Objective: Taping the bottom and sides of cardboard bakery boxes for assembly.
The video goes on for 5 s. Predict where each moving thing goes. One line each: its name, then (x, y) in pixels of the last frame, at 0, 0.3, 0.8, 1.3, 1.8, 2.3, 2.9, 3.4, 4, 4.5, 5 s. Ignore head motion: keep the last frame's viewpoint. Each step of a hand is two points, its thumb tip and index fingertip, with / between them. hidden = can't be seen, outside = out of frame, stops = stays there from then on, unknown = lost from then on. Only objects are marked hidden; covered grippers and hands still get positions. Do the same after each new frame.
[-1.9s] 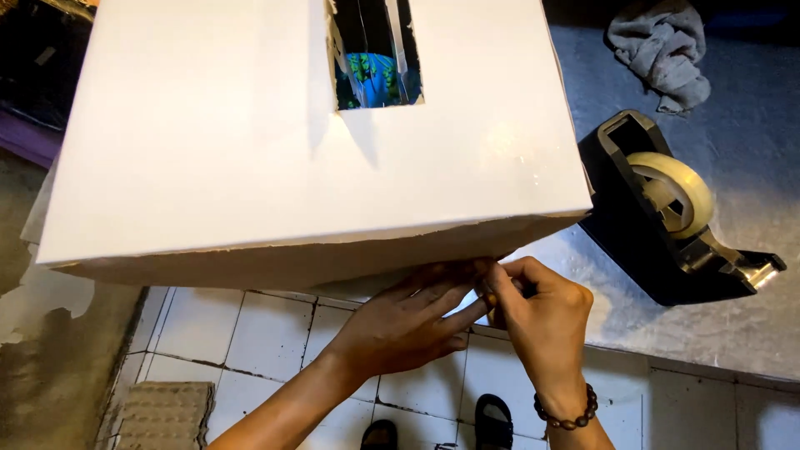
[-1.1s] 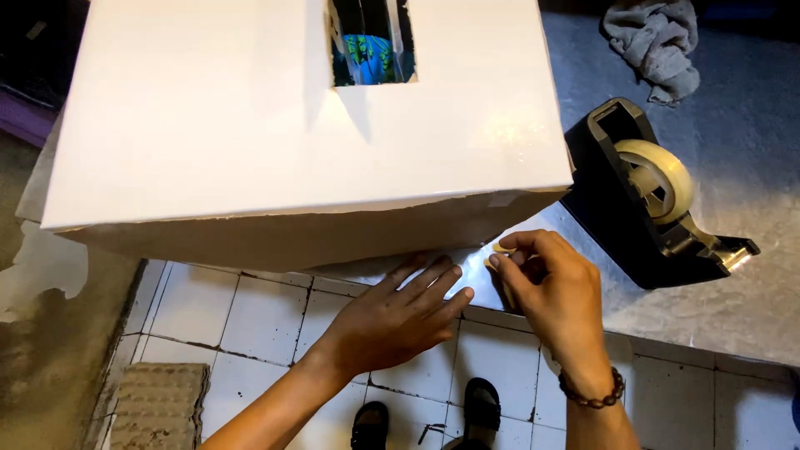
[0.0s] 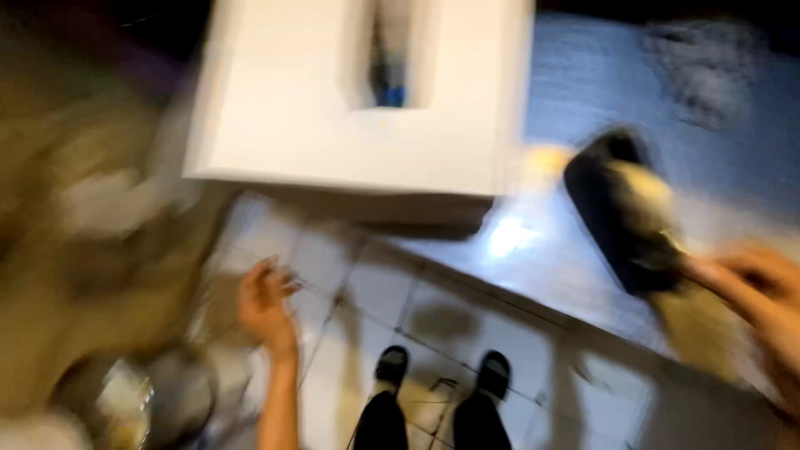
left hand: (270, 280)/(259, 267) (302, 250)/(275, 219) (340, 249)/(281, 178) (325, 240)/(263, 182) (295, 265)/(270, 234) (292, 256)/(281, 242) (285, 247)/(273, 236) (287, 248)/(274, 236) (290, 249)/(279, 235) (296, 258)/(289, 241) (297, 251)/(304, 236)

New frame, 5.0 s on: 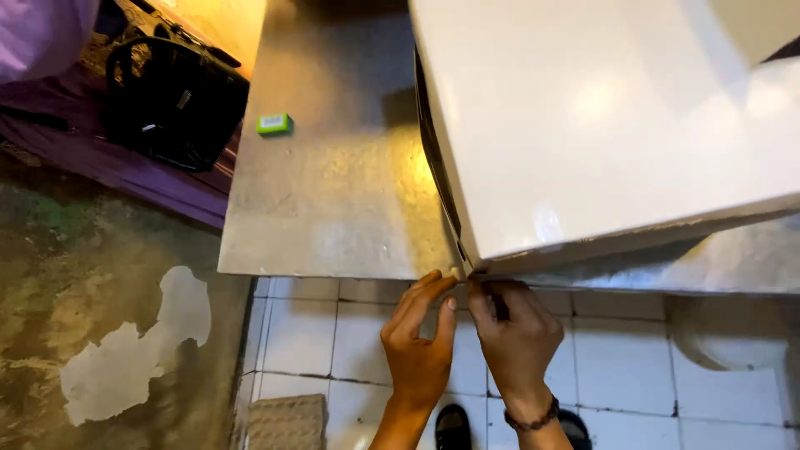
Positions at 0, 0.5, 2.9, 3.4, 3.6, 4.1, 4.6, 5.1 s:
white cardboard bakery box: (619, 125) (617, 68) hidden (626, 36) stops
left hand: (448, 298)/(448, 277) (399, 95)/(392, 67) unknown
right hand: (486, 288)/(496, 283) (716, 224)/(687, 220) (759, 420)/(751, 395) outside outside outside outside outside

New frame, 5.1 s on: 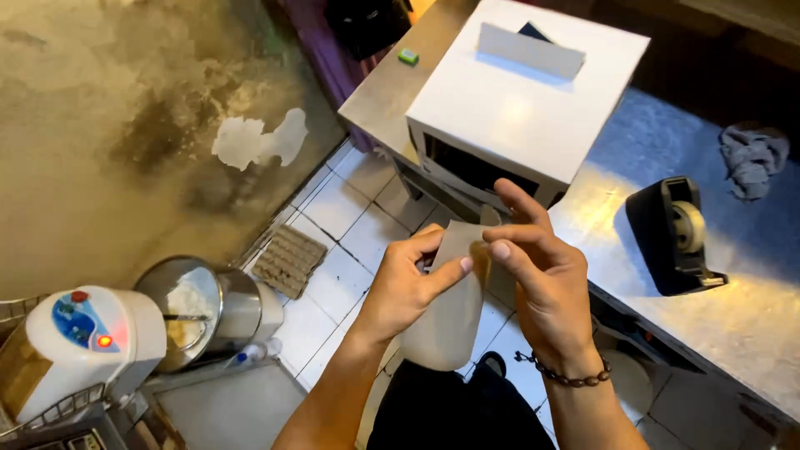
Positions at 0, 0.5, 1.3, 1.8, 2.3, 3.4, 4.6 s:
brown cardboard sheet: (446, 304) (441, 300) (443, 280) (458, 276) (458, 279) (530, 254) (486, 210)
left hand: (469, 265)/(474, 254) (464, 263)/(466, 254) (463, 257)/(465, 249) (468, 252)/(465, 246) (418, 271)/(433, 257) (442, 221)/(453, 204) (380, 178)/(381, 168)
right hand: (498, 250)/(491, 238) (477, 234)/(473, 222) (475, 248)/(471, 238) (513, 253)/(499, 212) (708, 268)/(725, 248) (757, 325)/(748, 308) (646, 199)/(640, 184)

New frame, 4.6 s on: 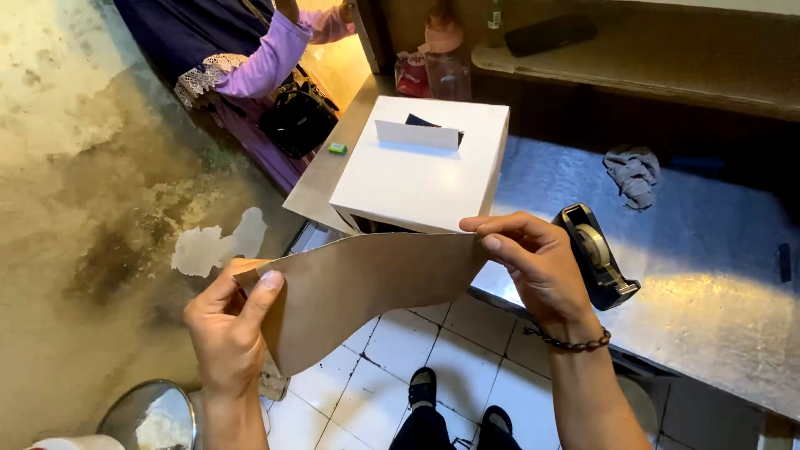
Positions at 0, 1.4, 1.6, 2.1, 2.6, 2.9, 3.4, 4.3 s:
brown cardboard sheet: (369, 281) (415, 253) (418, 243) (421, 238) (418, 236) (418, 238) (417, 236) (404, 235)
left hand: (275, 278)/(276, 269) (360, 251)/(364, 241) (362, 244)/(364, 234) (362, 237)/(361, 228) (361, 239)/(358, 231) (361, 239)/(358, 232) (363, 240)/(359, 233) (372, 241)/(366, 238)
right hand: (490, 241)/(483, 230) (505, 270)/(522, 256) (510, 265)/(534, 253) (508, 261)/(530, 248) (502, 257)/(526, 254) (505, 264)/(502, 265) (502, 259)/(501, 247) (408, 272)/(405, 251)

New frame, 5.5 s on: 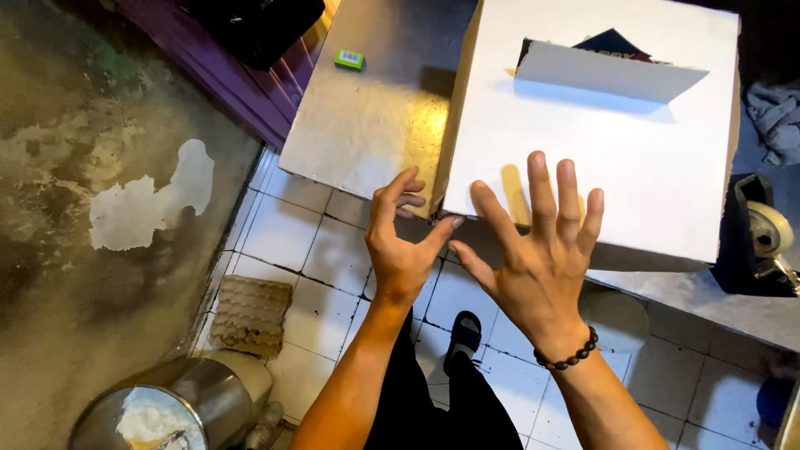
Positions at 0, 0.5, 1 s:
left hand: (455, 218)/(419, 175) (452, 220)/(434, 206) (349, 232)/(337, 213)
right hand: (452, 242)/(474, 188) (470, 251)/(514, 179) (794, 277)/(766, 271)

